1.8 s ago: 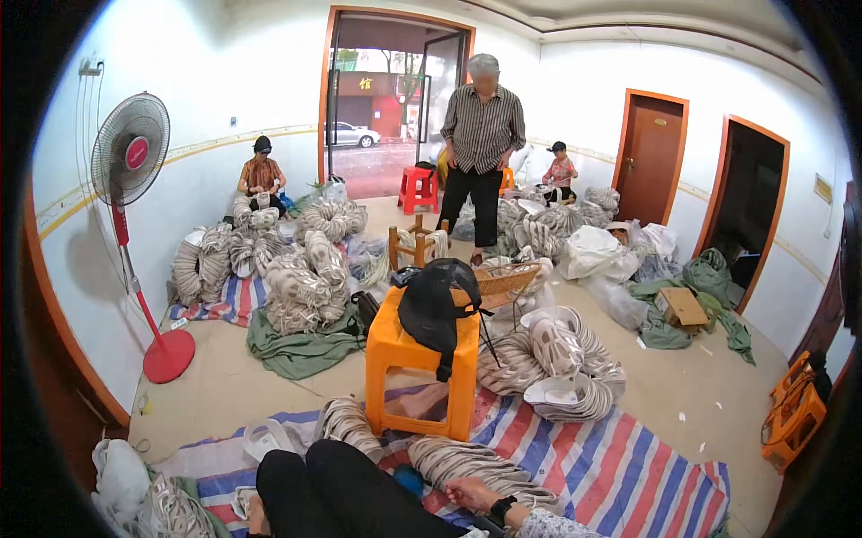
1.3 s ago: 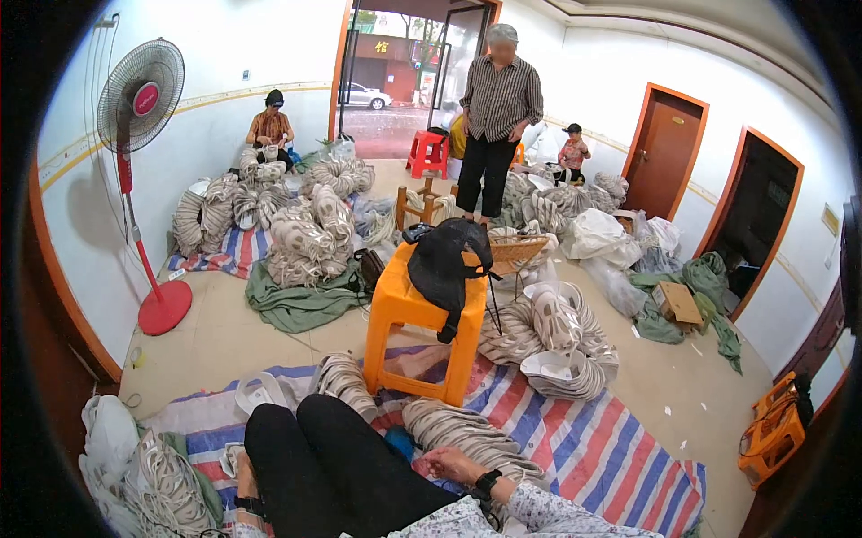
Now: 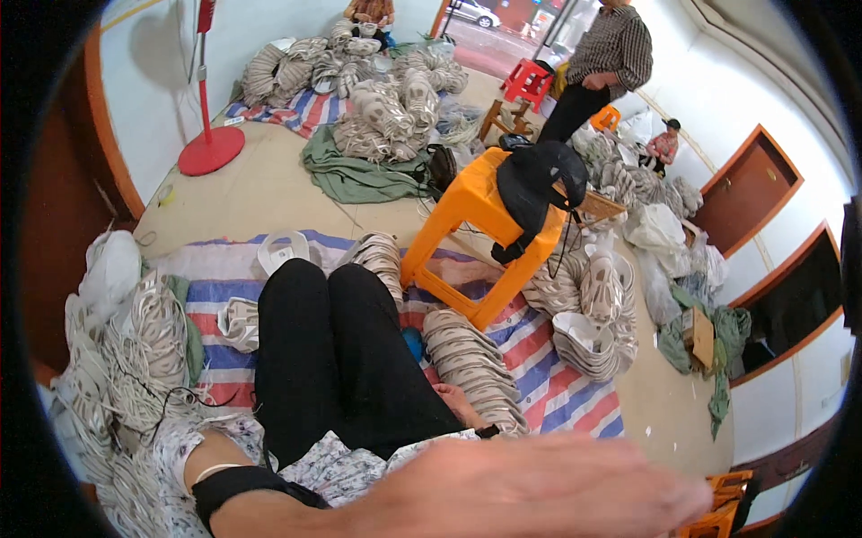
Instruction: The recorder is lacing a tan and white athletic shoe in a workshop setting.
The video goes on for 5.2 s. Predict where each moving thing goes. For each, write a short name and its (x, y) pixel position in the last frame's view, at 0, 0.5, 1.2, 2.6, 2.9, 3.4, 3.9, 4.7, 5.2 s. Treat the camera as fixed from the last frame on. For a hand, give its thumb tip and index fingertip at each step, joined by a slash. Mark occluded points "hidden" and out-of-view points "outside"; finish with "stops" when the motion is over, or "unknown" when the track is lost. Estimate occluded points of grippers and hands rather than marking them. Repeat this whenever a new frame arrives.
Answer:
left hand: (656, 528)/(664, 436) (647, 378)/(710, 310) (260, 358)/(258, 315) (239, 300)/(240, 287) (233, 311)/(234, 300) (237, 305)/(236, 301) (228, 304)/(230, 296) (227, 300)/(226, 289) (245, 315)/(246, 312)
right hand: (422, 389)/(419, 391) (425, 443)/(424, 446) (405, 421)/(406, 424) (465, 353)/(465, 357) (487, 309)/(486, 314) (484, 296)/(490, 296) (483, 293)/(486, 294) (482, 290)/(478, 295) (433, 330)/(433, 337)

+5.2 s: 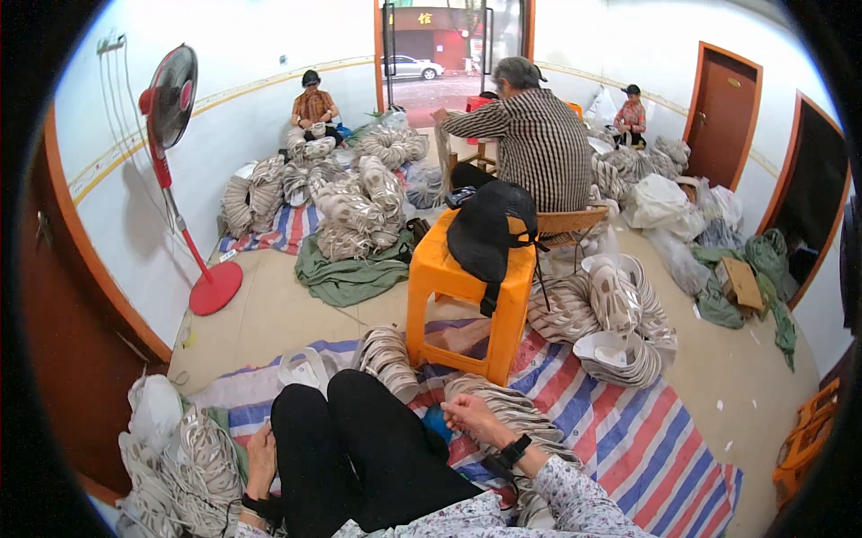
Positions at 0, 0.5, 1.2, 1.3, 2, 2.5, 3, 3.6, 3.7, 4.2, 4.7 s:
tan and white shoe upper: (258, 430) (258, 430) (279, 431) (288, 430) (299, 433) (313, 399) (331, 376) (326, 380) (305, 368) hidden hidden
stack of tan and white shoe uppers: (304, 369) (304, 369) (304, 369) (304, 369) (304, 369) (304, 369) (304, 369) (312, 374) (292, 364) (272, 327) (354, 361)
left hand: (270, 432)/(272, 428) (321, 480)/(324, 480) (273, 442)/(268, 436) (283, 442)/(275, 436) (279, 456)/(289, 460) (281, 377)/(286, 375) (312, 370)/(303, 368) (294, 382)/(299, 388) (275, 374)/(280, 374) (262, 337)/(275, 325) (323, 381)/(330, 360)
right hand: (443, 404)/(446, 411) (408, 384)/(415, 384) (418, 392)/(427, 396) (412, 391)/(422, 396) (401, 389)/(413, 392) (397, 390)/(410, 395) (403, 394)/(422, 399) (402, 400)/(419, 405) (396, 398)/(411, 402) (390, 391)/(379, 399) (437, 407)/(436, 375)

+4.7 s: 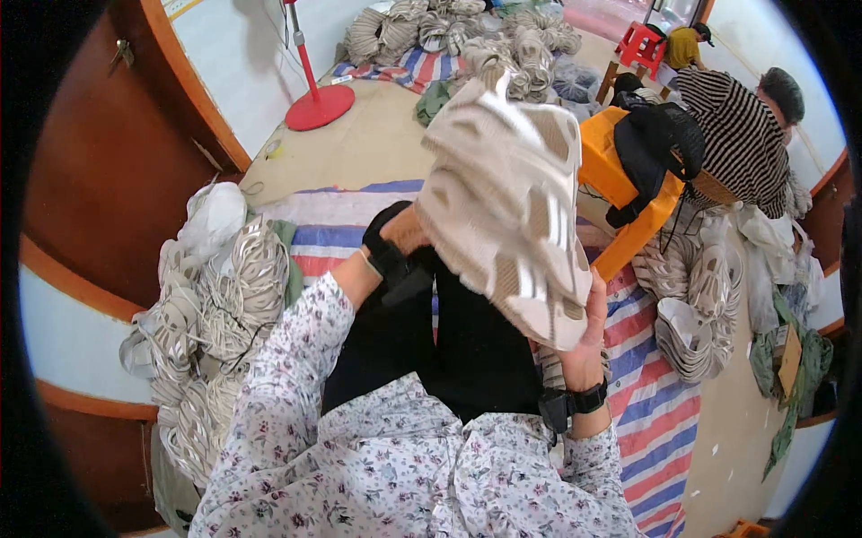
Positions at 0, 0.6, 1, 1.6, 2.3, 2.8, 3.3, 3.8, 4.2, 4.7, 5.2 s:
stack of tan and white shoe uppers: (509, 208) (473, 260) (474, 272) (475, 279) (483, 280) (479, 278) (482, 279) (479, 278) (477, 275) (460, 261) (460, 261)
left hand: (456, 217)/(471, 198) (421, 163)/(430, 165) (466, 179)/(466, 168) (476, 199)/(472, 200) (495, 231)/(483, 205) (489, 246)/(496, 197) (480, 249)/(492, 199) (447, 223)/(451, 195) (443, 215)/(448, 187) (318, 390)/(319, 386) (287, 409)/(292, 409)
right hand: (572, 295)/(578, 263) (553, 287)/(548, 279) (524, 324)/(535, 301) (512, 352)/(527, 336) (532, 243)/(526, 225) (511, 205)/(506, 221) (505, 213)/(496, 213) (482, 218)/(484, 200) (496, 213)/(494, 191) (575, 249)/(564, 237) (564, 232)/(547, 216)

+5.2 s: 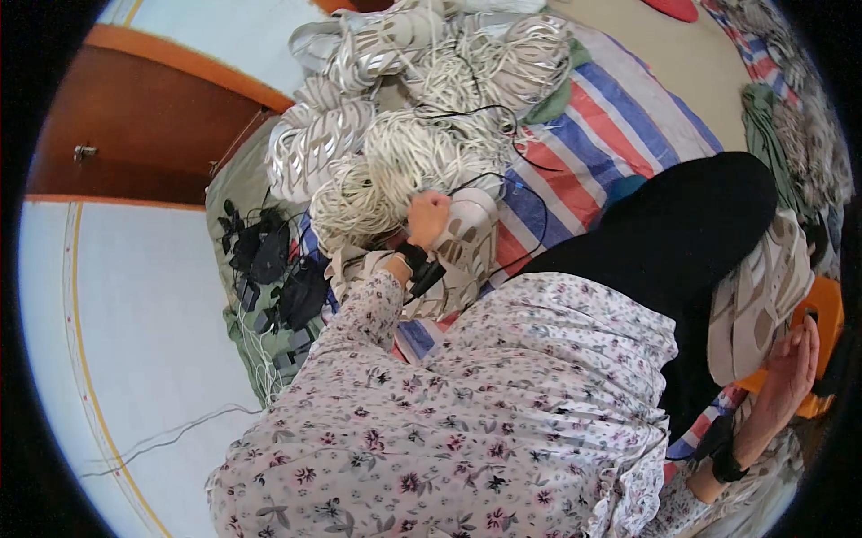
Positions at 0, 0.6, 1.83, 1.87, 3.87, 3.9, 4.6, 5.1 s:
flat white shoelace: hidden (397, 188) (620, 243) (702, 341) (735, 395) (736, 395) (709, 294) (684, 310)
left hand: (443, 201)/(446, 204) (408, 181)/(406, 192) (770, 341)/(754, 338) (770, 322)/(755, 325) (687, 372)/(674, 365) (680, 366)/(664, 360) outside outside
right hand: (804, 345)/(806, 318) (800, 329)/(798, 305) (798, 411)/(793, 392) (801, 420)/(799, 401) (787, 405)/(785, 406) (791, 413)/(788, 414) (699, 472)/(693, 475) (689, 484)/(684, 486)

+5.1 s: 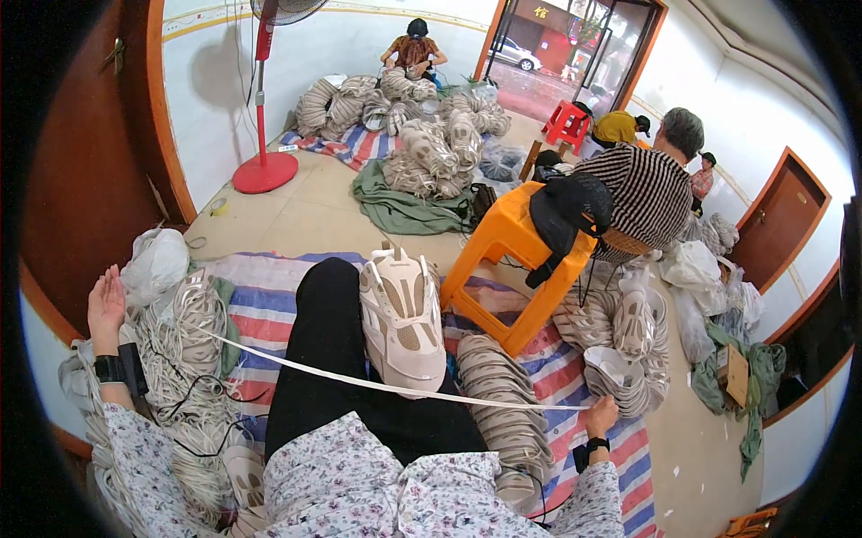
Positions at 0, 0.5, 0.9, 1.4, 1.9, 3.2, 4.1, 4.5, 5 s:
left hand: (104, 277)/(109, 269) (207, 289)/(209, 269) (353, 330)/(359, 325) (368, 330)/(375, 336) (368, 333)/(376, 340) (358, 324)/(365, 328) (359, 311)/(372, 313) (375, 313)/(391, 318) (400, 294)/(407, 308)
right hand: (602, 397)/(602, 402) (532, 343)/(529, 352) (453, 317)/(449, 318) (427, 314)/(427, 313) (428, 317)/(428, 317) (419, 318)/(419, 311) (367, 326)/(360, 316) (382, 301)/(381, 294) (412, 277)/(401, 279)

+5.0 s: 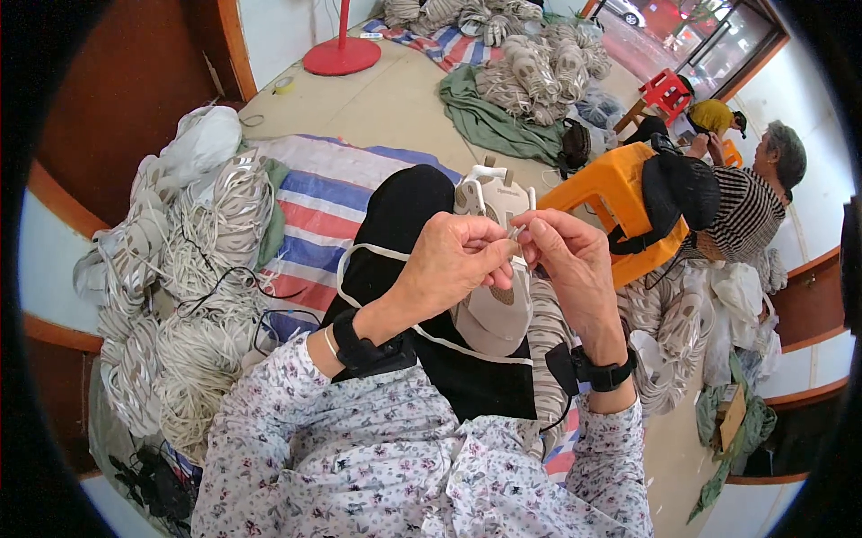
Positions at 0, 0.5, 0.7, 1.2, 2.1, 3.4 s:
flat white shoelace: (451, 346) (464, 358) (467, 358) (469, 359) (453, 356) (363, 216)
left hand: (514, 241)/(514, 258) (502, 255)/(504, 267) (507, 254)/(509, 265) (514, 257)/(520, 272) (493, 279)/(500, 284) unknown
right hand: (535, 227)/(519, 223) (518, 241)/(505, 241) (523, 243)/(510, 242) (541, 247)/(531, 247) (540, 243)/(534, 243) (539, 362)/(543, 358)

